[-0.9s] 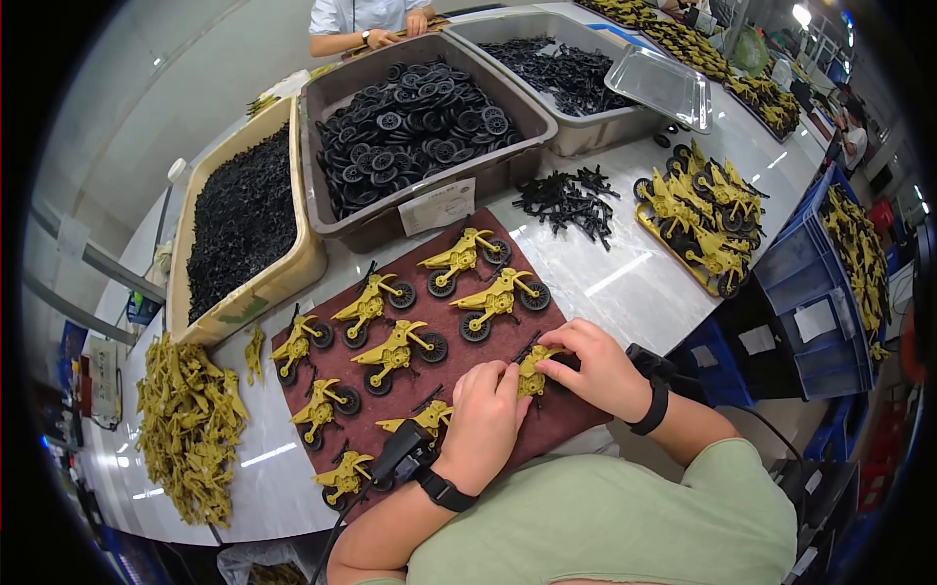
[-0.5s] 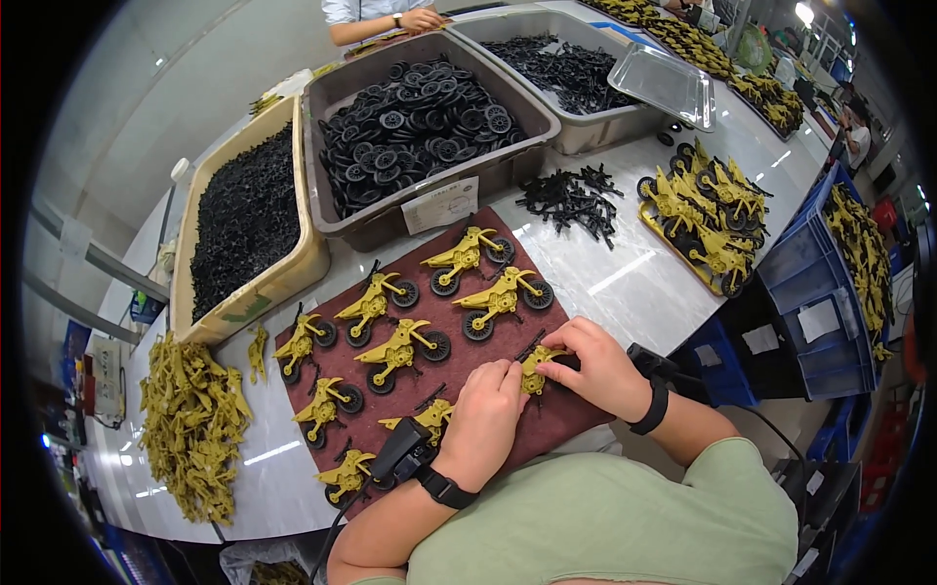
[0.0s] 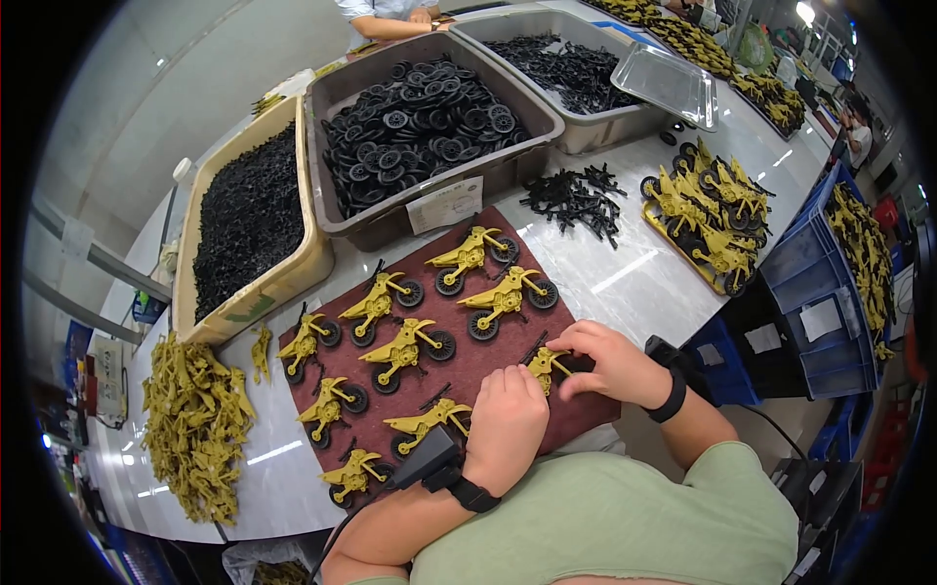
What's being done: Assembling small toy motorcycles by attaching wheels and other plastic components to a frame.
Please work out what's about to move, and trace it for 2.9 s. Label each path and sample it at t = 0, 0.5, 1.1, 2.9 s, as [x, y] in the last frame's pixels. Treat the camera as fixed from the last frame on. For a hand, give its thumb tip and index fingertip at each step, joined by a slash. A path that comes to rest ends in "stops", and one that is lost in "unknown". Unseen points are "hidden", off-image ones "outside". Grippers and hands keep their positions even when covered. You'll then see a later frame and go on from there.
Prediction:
yellow toy motorcycle with black wheels: [543, 369] [566, 386] [540, 391] [508, 300]
left hand: [527, 401]/[522, 370] [550, 415]/[546, 388] [521, 418]/[520, 395] [466, 328]/[464, 296]
right hand: [559, 389]/[556, 348] [567, 410]/[558, 375] [546, 403]/[536, 368] [528, 295]/[537, 277]

